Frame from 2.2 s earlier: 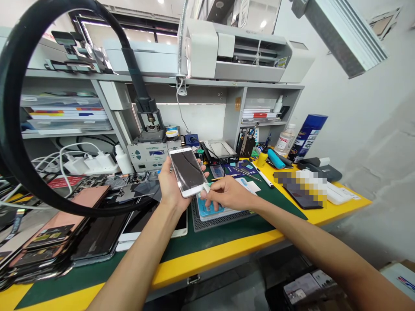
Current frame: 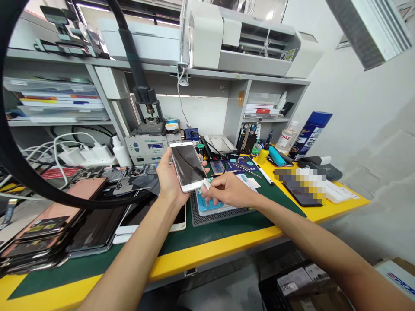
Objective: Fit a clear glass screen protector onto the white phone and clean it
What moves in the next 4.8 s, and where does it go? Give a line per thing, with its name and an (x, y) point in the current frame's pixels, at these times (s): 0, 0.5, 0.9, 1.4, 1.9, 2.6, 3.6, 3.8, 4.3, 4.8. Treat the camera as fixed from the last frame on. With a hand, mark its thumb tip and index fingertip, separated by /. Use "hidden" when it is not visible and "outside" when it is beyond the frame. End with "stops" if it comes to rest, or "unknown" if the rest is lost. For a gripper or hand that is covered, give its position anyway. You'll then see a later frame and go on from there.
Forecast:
right hand: (201, 193)/(211, 205) (201, 193)/(212, 207) (201, 193)/(213, 206) (201, 194)/(211, 206) (202, 197)/(209, 207) (203, 194)/(209, 206) (203, 193)/(210, 206) (202, 191)/(208, 204) (204, 182)/(208, 198) (199, 180)/(200, 197)

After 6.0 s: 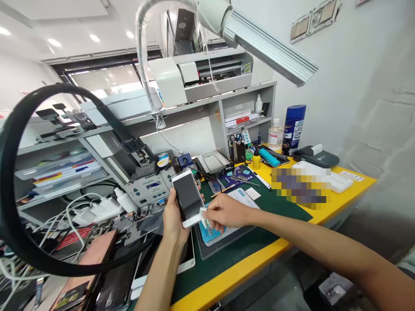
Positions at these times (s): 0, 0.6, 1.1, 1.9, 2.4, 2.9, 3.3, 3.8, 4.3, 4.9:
white smartphone: (189, 198) (206, 209) (192, 200) (200, 203) (204, 206) stops
small white and green cleaning wipe: (204, 214) (218, 177) hidden hidden hidden hidden hidden hidden hidden hidden
left hand: (176, 189)/(193, 184) (199, 191)/(209, 193) (181, 189)/(198, 185) (190, 189)/(206, 187) (195, 189)/(214, 192) stops
right hand: (204, 216)/(215, 229) (216, 178)/(224, 188) (239, 168)/(246, 174) (214, 177)/(213, 180) (212, 179)/(211, 180) (213, 180)/(210, 179) (215, 184)/(210, 179) (214, 180)/(210, 179) stops

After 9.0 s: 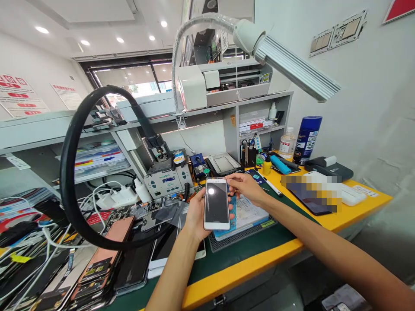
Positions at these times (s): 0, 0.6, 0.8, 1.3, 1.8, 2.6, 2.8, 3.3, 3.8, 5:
white smartphone: (217, 204) (217, 204) (217, 204) (217, 204) (217, 204) (216, 204) (217, 203) (216, 203) (216, 204) (213, 212)
left hand: (208, 188)/(225, 191) (209, 188)/(226, 191) (209, 188)/(226, 192) (209, 188)/(226, 192) (209, 188)/(226, 192) (209, 188)/(225, 192) (209, 188)/(226, 192) (209, 188)/(226, 192) (208, 187)/(226, 192) (202, 180)/(207, 195)
right hand: (226, 181)/(222, 180) (226, 181)/(223, 181) (226, 181)/(223, 181) (226, 181)/(223, 181) (226, 181)/(223, 181) (225, 182)/(223, 181) (225, 181)/(222, 180) (226, 181)/(223, 180) (225, 181)/(223, 180) (210, 198)/(208, 196)

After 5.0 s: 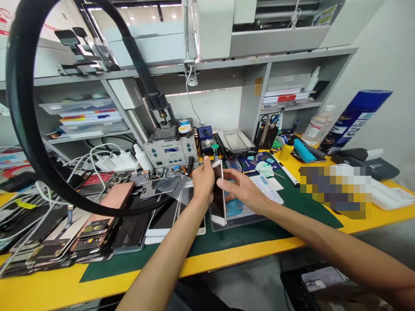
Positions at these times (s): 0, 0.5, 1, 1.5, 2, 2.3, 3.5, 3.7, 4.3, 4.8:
white smartphone: (219, 193) (226, 175) (224, 171) (221, 166) (227, 171) (228, 174) (235, 180) (234, 178) (216, 167) (210, 165)
small white and green cleaning wipe: (265, 170) (265, 170) (265, 170) (265, 170) (263, 149) (241, 159) (243, 153) (241, 153) (224, 180) (222, 187)
left hand: (210, 155)/(213, 172) (211, 158)/(221, 163) (216, 163)/(234, 167) (229, 167)/(229, 162) (235, 173)/(232, 166) (229, 165)/(234, 166) (234, 167)/(239, 169) (232, 166)/(238, 167) (210, 157)/(218, 158) (203, 157)/(219, 156)
right hand: (219, 178)/(216, 174) (230, 170)/(228, 168) (234, 161)/(230, 157) (260, 154)/(261, 156) (263, 146)/(266, 150) (246, 153)/(245, 152) (246, 153)/(247, 152) (245, 155)/(245, 154) (227, 181)/(227, 181) (225, 187)/(225, 186)

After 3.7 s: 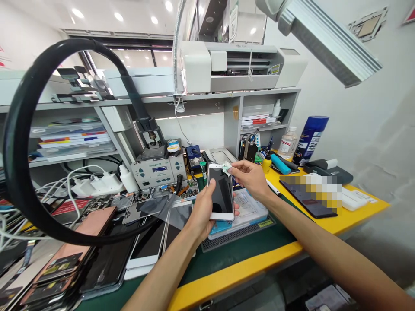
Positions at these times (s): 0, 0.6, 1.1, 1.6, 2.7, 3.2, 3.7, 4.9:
white smartphone: (221, 192) (204, 182) (198, 181) (199, 183) (208, 184) (216, 181) hidden (230, 188)
small white and green cleaning wipe: (225, 168) (211, 193) (210, 200) (204, 205) (199, 214) (208, 196) (216, 182) (229, 167)
left hand: (218, 179)/(224, 181) (197, 173)/(206, 174) (191, 173)/(206, 171) (186, 175)/(205, 171) (203, 177)/(213, 175) (204, 177)/(220, 178) unknown
right hand: (228, 169)/(229, 168) (214, 194)/(214, 195) (212, 201)/(212, 200) (211, 205)/(206, 206) (205, 213)/(201, 214) (213, 196)/(210, 196) (222, 184)/(218, 181) (237, 167)/(232, 164)

